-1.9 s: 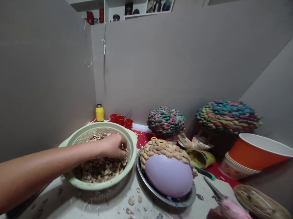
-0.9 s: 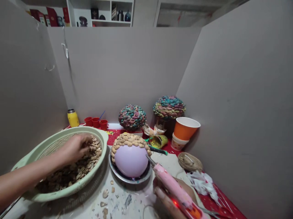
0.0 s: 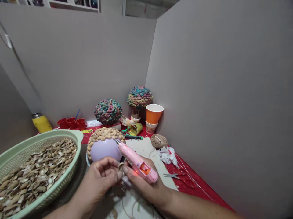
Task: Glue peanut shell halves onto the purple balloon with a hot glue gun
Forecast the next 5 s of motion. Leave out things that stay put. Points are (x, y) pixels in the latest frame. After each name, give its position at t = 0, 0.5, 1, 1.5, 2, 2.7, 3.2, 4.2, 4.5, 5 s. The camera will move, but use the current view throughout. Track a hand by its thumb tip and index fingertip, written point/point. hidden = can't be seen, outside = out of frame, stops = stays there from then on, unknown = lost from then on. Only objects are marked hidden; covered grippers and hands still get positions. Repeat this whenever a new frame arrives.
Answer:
pink hot glue gun: (136, 161) (139, 159) (139, 169) (138, 179) (133, 169) (132, 173) (132, 176) (134, 175) (135, 175) (136, 178)
peanut shell half: (121, 167) (120, 168) (121, 167) (118, 177) (118, 171) hidden hidden hidden hidden hidden
left hand: (126, 171)/(120, 171) (121, 173)/(119, 170) (112, 172)/(109, 164) (119, 171)/(115, 167) (120, 175)/(118, 168) (120, 181)/(119, 170) (119, 177)/(112, 167) (119, 178)/(118, 169) (119, 180)/(117, 169) (124, 191)/(110, 171)
right hand: (124, 168)/(128, 173) (126, 164)/(131, 178) (124, 175)/(126, 180) (123, 183)/(130, 187) (121, 180)/(127, 182) (123, 182)/(130, 180) (124, 186)/(130, 182) unknown

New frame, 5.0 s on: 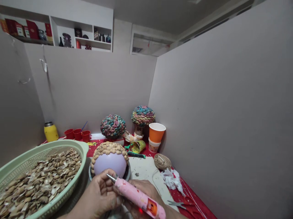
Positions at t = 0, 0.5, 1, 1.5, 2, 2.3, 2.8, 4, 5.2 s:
peanut shell half: hidden (116, 179) (108, 165) (108, 167) (109, 167) (109, 168) (110, 169) (112, 170) (109, 168)
left hand: (128, 204)/(115, 185) (121, 185)/(110, 178) (109, 167)/(102, 164) (108, 167)/(101, 164) (111, 169)/(104, 164) (112, 170)/(104, 164) (112, 171)/(104, 165) (111, 173)/(104, 166) (109, 169)/(102, 162)
right hand: (121, 203)/(131, 203) (129, 204)/(130, 202) (127, 196)/(132, 200) (129, 202)/(133, 201) (131, 201)/(138, 201) (130, 199)/(137, 201) (128, 198)/(136, 200) (129, 194)/(138, 202) (129, 194)/(139, 203)

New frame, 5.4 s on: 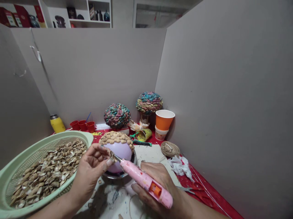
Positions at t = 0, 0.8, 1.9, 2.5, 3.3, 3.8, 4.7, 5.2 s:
pink hot glue gun: (144, 181) (145, 182) (147, 175) (138, 186) (135, 192) (134, 190) (168, 177) (168, 184)
peanut shell half: (112, 157) (110, 154) hidden hidden hidden hidden (129, 211) (135, 203)
right hand: (134, 183)/(145, 191) (133, 184)/(145, 191) (138, 175)/(146, 183) (137, 189)/(142, 192) (139, 188)/(139, 198) (137, 196)/(139, 199) (159, 191)/(150, 185) (160, 198)/(158, 203)

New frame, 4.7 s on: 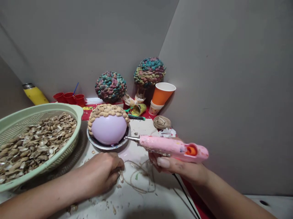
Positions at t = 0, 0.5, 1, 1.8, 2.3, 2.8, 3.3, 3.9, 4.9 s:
pink hot glue gun: (170, 148) (164, 153) (156, 156) (173, 160) (172, 168) (169, 167) stops
peanut shell half: (121, 175) (129, 169) (138, 168) (131, 162) (125, 153) stops
left hand: (114, 174)/(118, 180) (124, 170)/(124, 171) (141, 170)/(131, 165) (132, 163)/(124, 159) (125, 154)/(119, 149) (127, 154)/(120, 148) (126, 155)/(121, 144) (126, 155)/(121, 143) (124, 156)/(120, 143)
right hand: (160, 162)/(147, 156) (157, 166)/(152, 169) (143, 164)/(146, 168) (152, 168)/(157, 171) (153, 172)/(169, 177) (149, 170)/(165, 176) (150, 168)/(157, 174) (150, 167)/(156, 173) (149, 165)/(156, 176)

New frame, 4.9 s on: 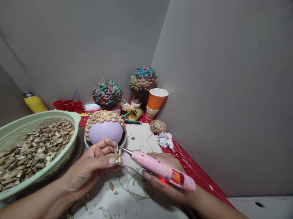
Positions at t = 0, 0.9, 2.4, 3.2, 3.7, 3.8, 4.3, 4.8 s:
pink hot glue gun: (160, 169) (159, 170) (160, 172) (158, 175) (159, 175) (158, 175) (156, 173) (156, 174)
peanut shell half: (119, 156) (118, 156) (117, 154) (119, 154) (118, 154) (118, 155) (115, 151) (116, 150)
left hand: (118, 160)/(115, 148) (118, 158)/(116, 146) (117, 154)/(113, 144) (117, 156)/(114, 145) (118, 157)/(115, 145) (118, 157)/(114, 144) (117, 156)/(112, 143) (115, 152)/(109, 140)
right hand: (143, 169)/(150, 179) (143, 171)/(156, 179) (142, 171)/(155, 182) (142, 174)/(158, 183) stops

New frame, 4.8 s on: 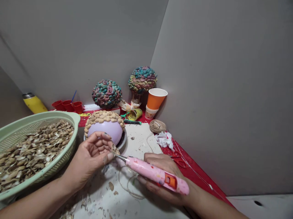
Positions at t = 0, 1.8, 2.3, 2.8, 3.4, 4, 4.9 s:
pink hot glue gun: (155, 174) (139, 170) (139, 170) (149, 166) (166, 173) (163, 172) (164, 169)
peanut shell half: (115, 151) hidden hidden (150, 209) (118, 147) (118, 147) (121, 151)
right hand: (140, 174)/(155, 185) (141, 171)/(147, 177) (141, 170)/(148, 177) (142, 169)/(152, 176) (150, 173)/(164, 183) (148, 172)/(163, 182) (149, 167)/(162, 181)

